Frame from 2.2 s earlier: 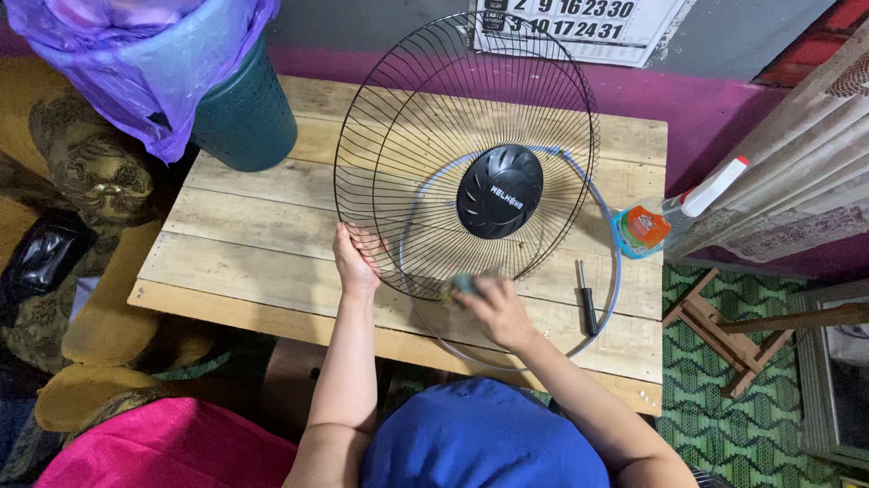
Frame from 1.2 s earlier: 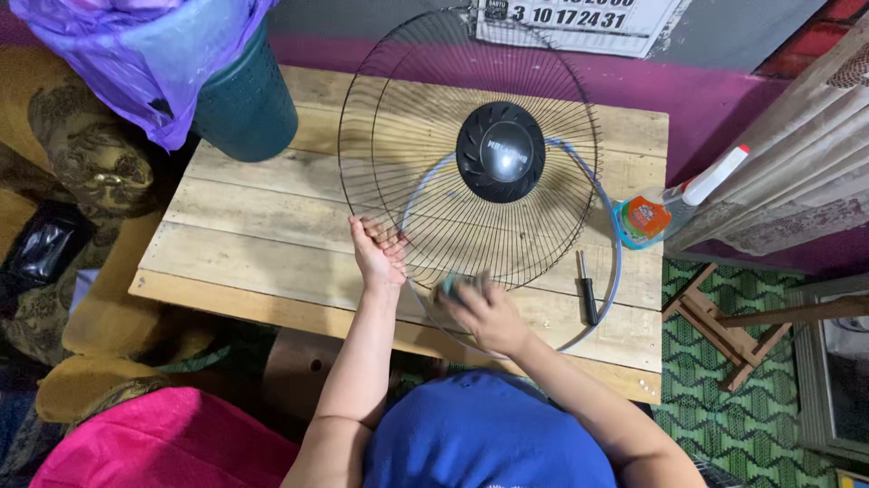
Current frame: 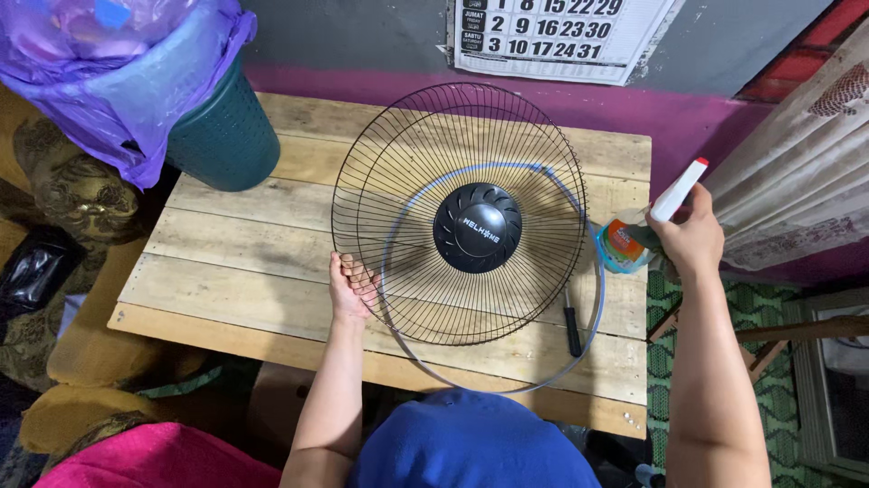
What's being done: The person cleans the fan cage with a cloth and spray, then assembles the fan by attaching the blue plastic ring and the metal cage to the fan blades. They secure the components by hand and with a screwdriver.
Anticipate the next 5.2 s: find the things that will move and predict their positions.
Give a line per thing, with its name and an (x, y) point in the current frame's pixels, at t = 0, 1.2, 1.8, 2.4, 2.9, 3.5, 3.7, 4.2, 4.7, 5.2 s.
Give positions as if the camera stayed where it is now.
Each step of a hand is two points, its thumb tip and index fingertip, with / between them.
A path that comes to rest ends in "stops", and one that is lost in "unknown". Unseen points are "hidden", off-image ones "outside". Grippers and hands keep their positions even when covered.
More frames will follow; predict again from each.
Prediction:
small grey-green cleaning cloth: (649, 239) (589, 314) (657, 273) (648, 231) (601, 266) (491, 237) (459, 218) (443, 205) (455, 211) (462, 215)
spray bottle with white nozzle: (644, 228) (564, 324) (634, 268) (645, 227) stops
right hand: (650, 214)/(692, 185) (557, 299)/(537, 262) (643, 237)/(658, 199) (660, 201)/(697, 192) (636, 253)/(633, 254) (525, 224)/(527, 209) (464, 239)/(482, 201) (470, 220)/(456, 204) (460, 226)/(463, 213) (475, 224)/(469, 217)

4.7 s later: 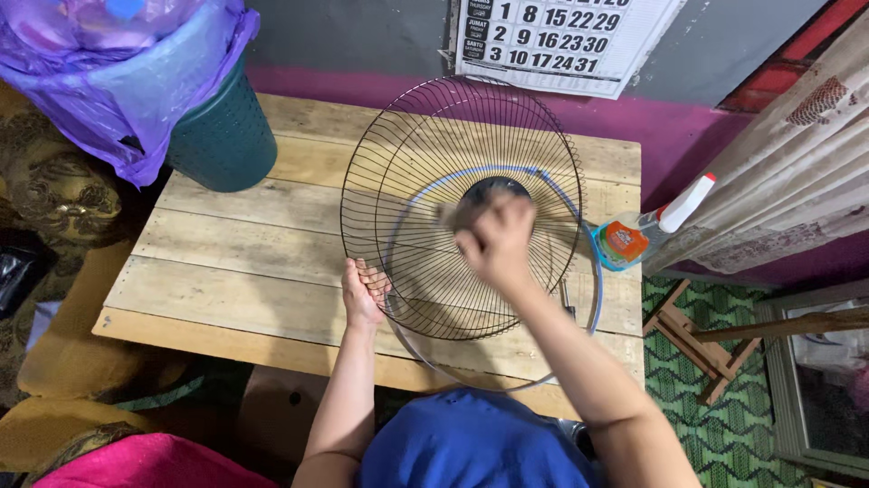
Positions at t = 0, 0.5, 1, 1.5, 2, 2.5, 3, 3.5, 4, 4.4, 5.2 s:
black wire fan cage: (466, 209) (466, 210) (467, 211) (464, 218) (457, 230) (461, 222) (461, 222) (473, 220) (477, 219) (464, 224) (462, 254)
small grey-green cleaning cloth: (464, 217) (471, 221) (455, 244) (464, 270) (521, 256) (535, 190) (513, 220) (475, 262) (367, 293) (527, 157) (602, 339)
left hand: (348, 260)/(362, 272) (346, 258)/(358, 278) (344, 257)/(356, 273) (343, 262)/(356, 278) (339, 264)/(357, 272) (338, 266)/(353, 280) (342, 266)/(355, 285) (348, 269)/(360, 282) (347, 271)/(364, 279) (341, 274)/(354, 280) (345, 276)/(356, 293)
right hand: (468, 232)/(473, 219) (483, 230)/(479, 223) (467, 258)/(464, 252) (469, 289)/(457, 280) (527, 270)/(521, 256) (537, 208)/(541, 196) (519, 228)/(518, 221) (474, 276)/(468, 273) (390, 311)/(372, 303) (535, 161)/(526, 149) (597, 319)/(609, 325)

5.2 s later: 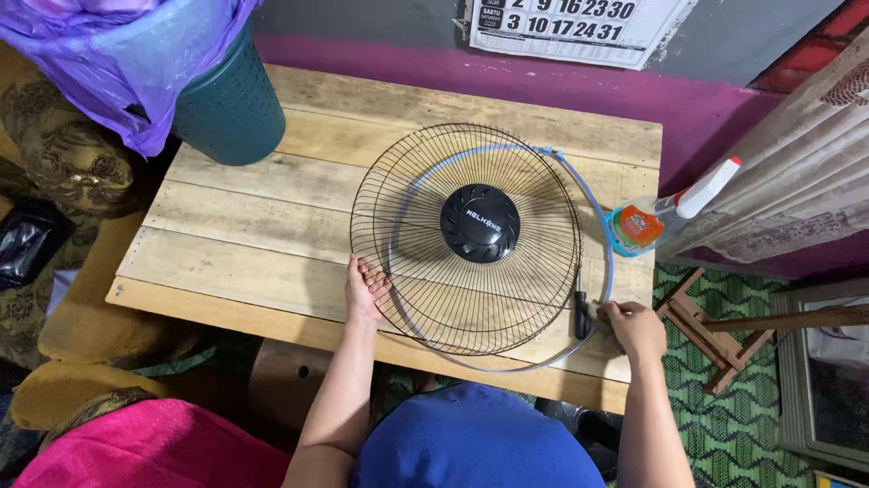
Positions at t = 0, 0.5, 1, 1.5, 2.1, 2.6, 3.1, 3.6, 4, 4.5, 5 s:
black wire fan cage: (470, 235) (479, 233) (479, 242) (487, 241) (505, 251) stops
blue plastic ring: (500, 259) (476, 241) (433, 251) (467, 256) (487, 281) (558, 382) outside outside outside outside outside
small grey-green cleaning cloth: (610, 323) (588, 283) (556, 289) (586, 311) (615, 386) outside outside outside outside outside outside
left hand: (351, 254)/(362, 271) (360, 255)/(376, 264) (390, 268)/(363, 258) (396, 275)/(372, 264) (476, 276)/(472, 246) (614, 331)/(637, 313) outside outside outside outside outside
right hand: (606, 302)/(618, 309) (582, 274)/(592, 268) (563, 273)/(573, 259) (600, 292)/(610, 282) (629, 373)/(644, 366) outside outside outside outside outside outside

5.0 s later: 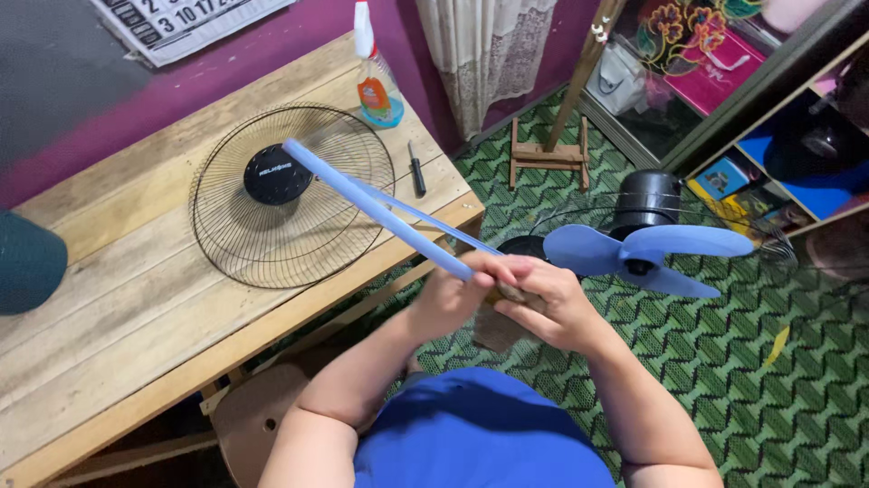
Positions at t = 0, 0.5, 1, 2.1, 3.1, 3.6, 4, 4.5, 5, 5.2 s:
blue plastic ring: (401, 217) (368, 198) (328, 212) (327, 202) (262, 159) (175, 148) (137, 141) (170, 106) (155, 102) (148, 121)
small grey-green cleaning cloth: (502, 312) (475, 306) (443, 321) (440, 316) (388, 276) (313, 236) (284, 225) (294, 204) (293, 198) (298, 204)
left hand: (486, 279)/(510, 282) (309, 198)/(341, 179) (288, 250)/(317, 234) (331, 285)/(334, 250) (336, 263)/(327, 257) (204, 219)/(193, 196) (215, 207)/(205, 199) (215, 172)/(203, 153) (196, 170)/(188, 156) (162, 170)/(147, 150)
right hand: (503, 309)/(502, 285) (476, 302)/(470, 285) (442, 318)/(415, 293) (437, 313)/(430, 301) (389, 274)/(374, 254) (316, 234)/(299, 219) (287, 227)/(271, 203) (292, 205)/(282, 188) (288, 199)/(281, 185) (292, 205)/(285, 193)

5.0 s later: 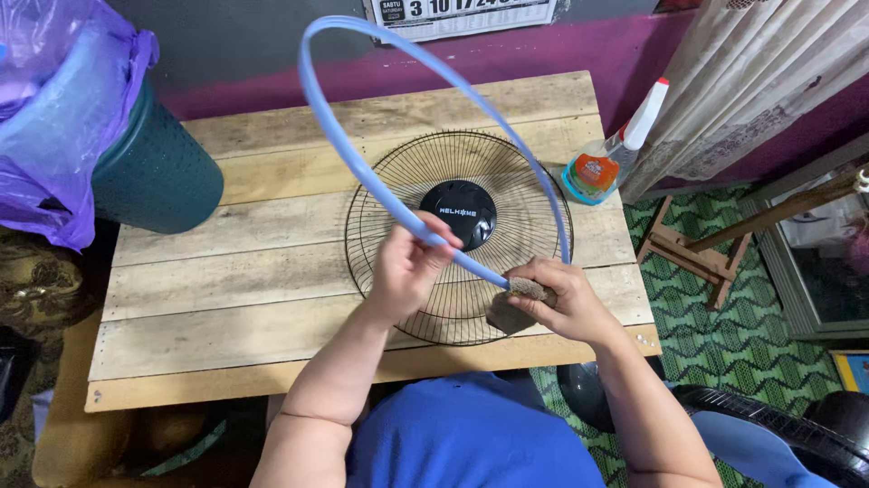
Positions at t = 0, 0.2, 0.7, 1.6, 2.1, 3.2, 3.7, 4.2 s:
blue plastic ring: (434, 156) (419, 173) (456, 186) (435, 185) (434, 183) (431, 215) (375, 218) (452, 215)
small grey-green cleaning cloth: (519, 304) (520, 312) (497, 324) (468, 329) (476, 321) (484, 324) (506, 320) (475, 332)
left hand: (450, 251)/(444, 228) (420, 240)/(409, 207) (435, 272)/(436, 252) (399, 250)/(401, 234) (356, 231)/(363, 222) (365, 283)/(381, 248) (299, 258)/(300, 242) (420, 306)/(425, 290)
right hand: (512, 302)/(510, 283) (512, 309)/(510, 294) (491, 323)/(487, 299) (465, 331)/(462, 301) (474, 337)/(469, 310) (485, 327)/(479, 312) (507, 328)/(500, 307) (480, 338)/(475, 318)

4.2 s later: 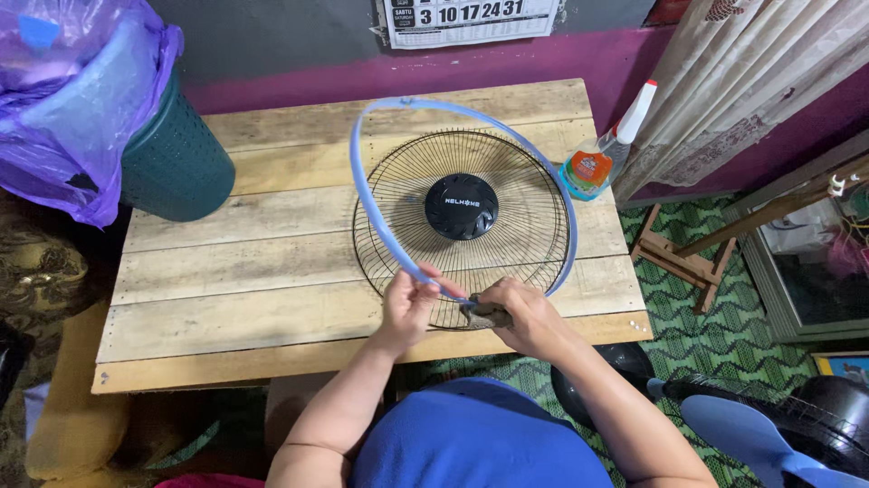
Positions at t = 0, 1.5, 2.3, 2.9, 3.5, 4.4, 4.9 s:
blue plastic ring: (464, 201) (412, 201) (411, 206) (406, 210) (442, 221) (432, 204) (452, 217)
small grey-green cleaning cloth: (483, 313) (489, 333) (507, 313) (498, 321) (508, 323) (559, 266) (579, 256)
left hand: (431, 286)/(436, 273) (364, 297)/(399, 263) (272, 236)/(304, 218) (364, 268)/(366, 254) (307, 216)/(319, 212) (325, 255)/(355, 250) (343, 264)/(370, 253)
right hand: (488, 320)/(484, 298) (486, 336)/(486, 315) (510, 316)/(504, 297) (495, 327)/(492, 294) (511, 335)/(497, 312) (558, 264)/(574, 244) (565, 267)/(598, 244)

